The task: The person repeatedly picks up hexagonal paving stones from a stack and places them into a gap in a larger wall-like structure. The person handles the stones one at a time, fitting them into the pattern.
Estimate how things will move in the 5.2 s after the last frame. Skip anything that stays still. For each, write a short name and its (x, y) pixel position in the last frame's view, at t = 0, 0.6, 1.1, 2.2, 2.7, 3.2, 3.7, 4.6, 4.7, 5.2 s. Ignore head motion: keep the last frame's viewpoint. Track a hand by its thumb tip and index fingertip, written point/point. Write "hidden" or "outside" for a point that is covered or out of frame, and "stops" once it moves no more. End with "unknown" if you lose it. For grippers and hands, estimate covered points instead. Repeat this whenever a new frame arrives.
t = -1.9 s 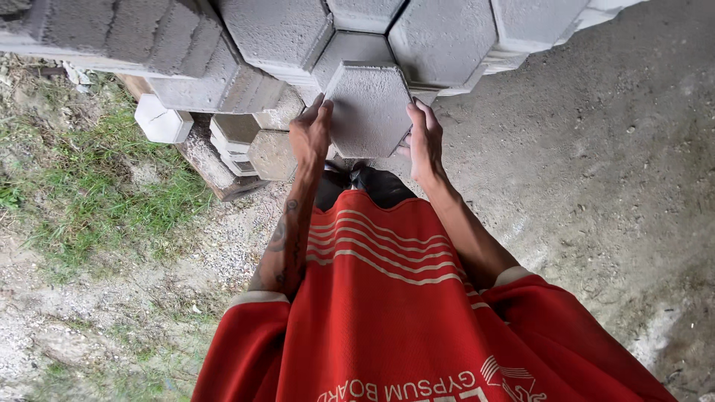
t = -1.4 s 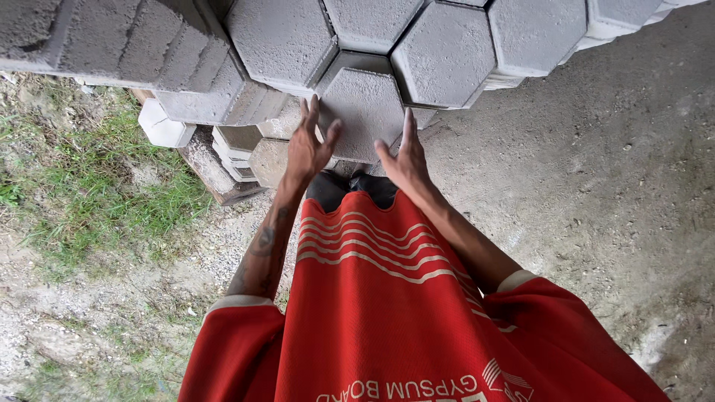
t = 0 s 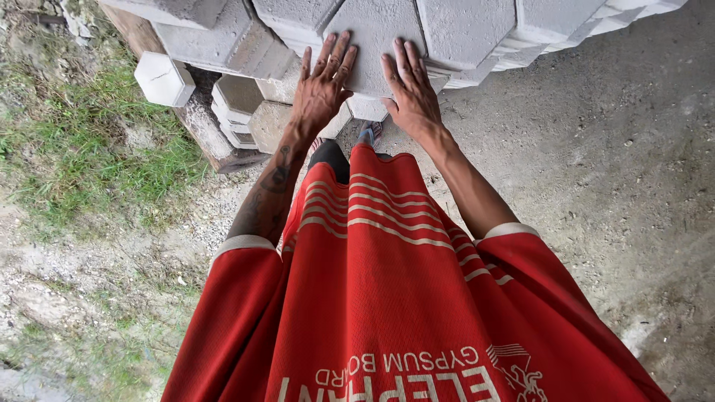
gray hexagonal paving stone: (374, 45) (357, 50) stops
rough gray hexagonal paving stone: hidden hidden hidden hidden hidden hidden hidden hidden outside (269, 207)
left hand: (351, 95)/(354, 47) (188, 76)/(197, 63) unknown
right hand: (381, 100)/(384, 53) (312, 57)/(307, 44) unknown

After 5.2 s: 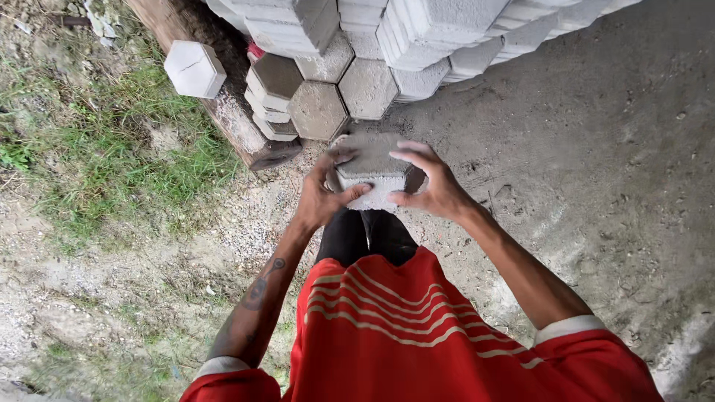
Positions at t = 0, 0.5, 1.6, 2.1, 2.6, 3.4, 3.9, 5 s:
rough gray hexagonal paving stone: (373, 171) (360, 112) (355, 107) (358, 73) (356, 77) (358, 67) stops
left hand: (373, 191)/(354, 155) (358, 116)/(348, 90) (334, 100)/(323, 99) (337, 68)/(329, 66) (339, 72)/(328, 69) (309, 180)/(312, 179) (142, 60)/(147, 31) unknown
right hand: (387, 200)/(390, 154) (363, 120)/(368, 89) (370, 110)/(372, 111) (374, 79)/(375, 79) (370, 82)/(375, 85) (368, 158)/(364, 153) (244, 21)/outside unknown

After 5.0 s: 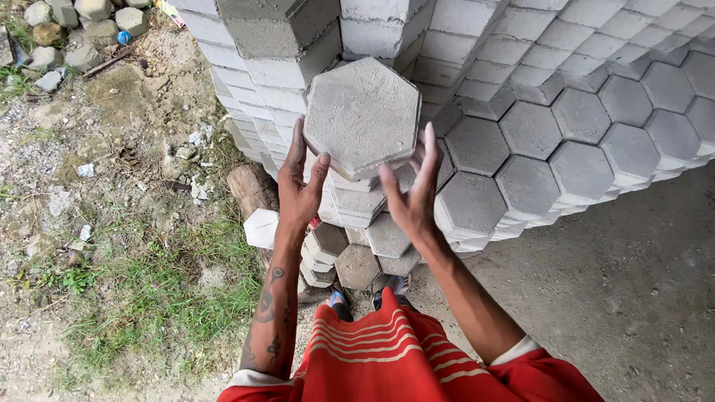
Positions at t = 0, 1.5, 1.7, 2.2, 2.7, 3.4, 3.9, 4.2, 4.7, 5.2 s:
gray hexagonal paving stone: (362, 117) (403, 295) (398, 297) (400, 242) (395, 245) (397, 230) stops
gray hexagonal paving stone: hidden hidden hidden hidden hidden hidden hidden (362, 114) (362, 114) (352, 134)
left hand: (326, 154)/(299, 119) (400, 300)/(390, 274) (393, 302)/(383, 281) (392, 262)/(387, 245) (387, 265)/(373, 242) (378, 250)/(377, 240) (390, 252)/(387, 248) (388, 259)/(390, 254) (337, 160)/(316, 136) (321, 134)/(307, 116)
right hand: (386, 168)/(431, 126) (408, 300)/(422, 289) (401, 298)/(413, 291) (398, 265)/(416, 240) (396, 265)/(413, 258) (407, 240)/(417, 241) (413, 245)/(419, 247) (419, 259)/(418, 260) (420, 125)/(429, 109) (381, 173)/(395, 160)

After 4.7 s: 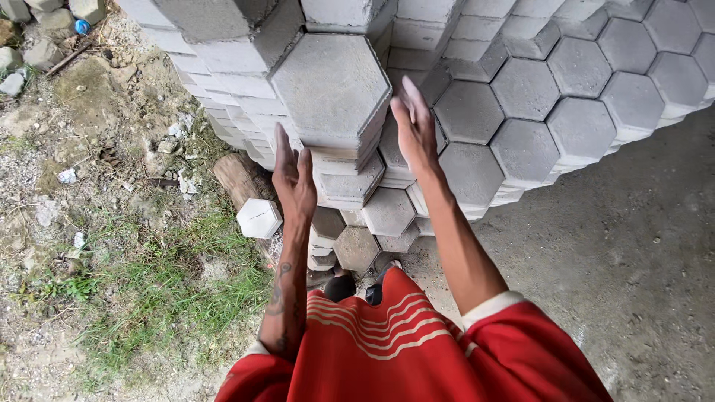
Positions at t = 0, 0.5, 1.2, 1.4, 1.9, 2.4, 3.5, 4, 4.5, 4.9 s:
gray hexagonal paving stone: (331, 89) (321, 116) (323, 125) (324, 121) (328, 125) (393, 236) (394, 217) (394, 210) stops
left hand: (305, 149)/(278, 124) (281, 121)/(265, 101) (279, 143)/(265, 122) (279, 141)/(258, 129) (286, 155)/(275, 134) (356, 249)/(351, 229) (371, 228)/(363, 221) (373, 228)/(376, 227) (385, 221)/(381, 216) (382, 227)/(380, 224)
right hand: (396, 98)/(405, 78) (355, 159)/(372, 142) (373, 136)/(380, 129) (361, 118)/(391, 87) (362, 120)/(380, 97) (434, 249)/(437, 240) (413, 222)/(424, 219) (411, 222)/(408, 225) (414, 225)/(412, 226) (415, 224)/(417, 227)

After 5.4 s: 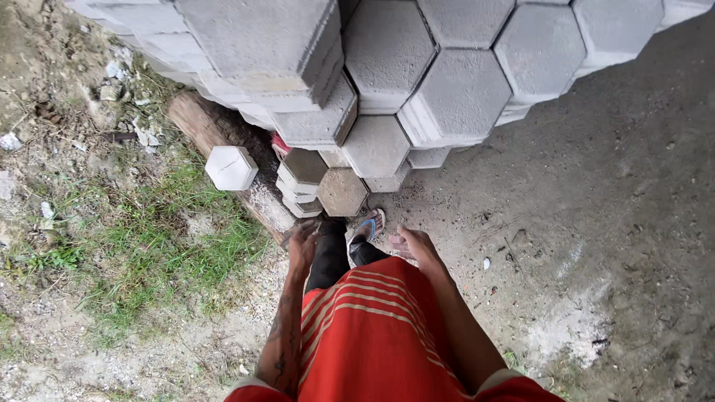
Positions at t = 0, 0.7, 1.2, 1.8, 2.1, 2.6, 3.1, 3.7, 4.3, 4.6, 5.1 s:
gray hexagonal paving stone: (255, 31) (288, 9) (296, 59) (294, 69) (350, 161) (405, 209) (382, 172) (382, 162) (382, 147) stops
gray hexagonal paving stone: hidden hidden hidden hidden hidden hidden hidden (286, 68) (286, 68) (286, 68) (271, 44)
left hand: (316, 235)/(316, 222) (222, 77)/(208, 57) (196, 54)/(193, 51) (197, 87)/(189, 64) (282, 196)/(284, 174) (373, 212)/(368, 201) (358, 171)/(346, 164) (364, 179)/(366, 176) (359, 166)/(357, 160) (315, 176)/(315, 172) (242, 90)/(232, 81)
right hand: (397, 226)/(394, 239) (299, 14)/outside (291, 41)/(338, 1) (318, 87)/(352, 49) (401, 182)/(404, 154) (452, 223)/(453, 212) (414, 163)/(419, 162) (405, 181)/(407, 180) (410, 166)/(414, 167) (401, 172)/(405, 164) (323, 30)/(337, 18)

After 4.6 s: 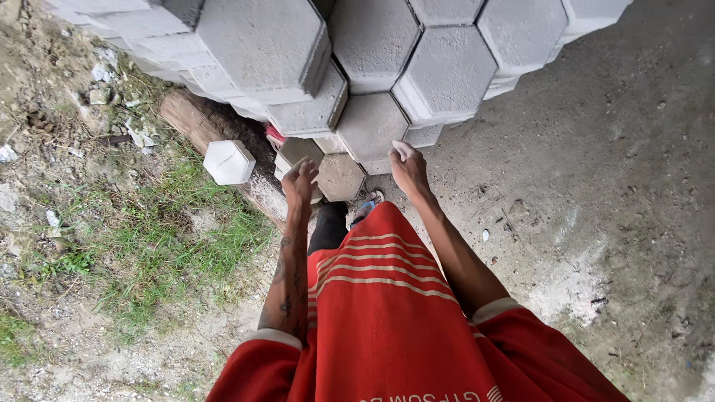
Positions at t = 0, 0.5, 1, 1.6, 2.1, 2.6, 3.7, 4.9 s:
gray hexagonal paving stone: (259, 40) (247, 34) (250, 57) (262, 62) (389, 169) (422, 199) (377, 141) (333, 125)
left hand: (308, 162)/(308, 159) (226, 85)/(216, 75) (213, 75)/(197, 61) (223, 80)/(213, 63) (343, 191)/(335, 170) (394, 200)/(380, 183) (356, 163)/(356, 166) (231, 74)/(242, 81)
right hand: (392, 151)/(395, 143) (300, 16)/(313, 1) (290, 38)/(329, 5) (301, 45)/(321, 25) (443, 181)/(442, 160) (453, 195)/(460, 185) (397, 162)/(399, 161) (297, 26)/(317, 6)

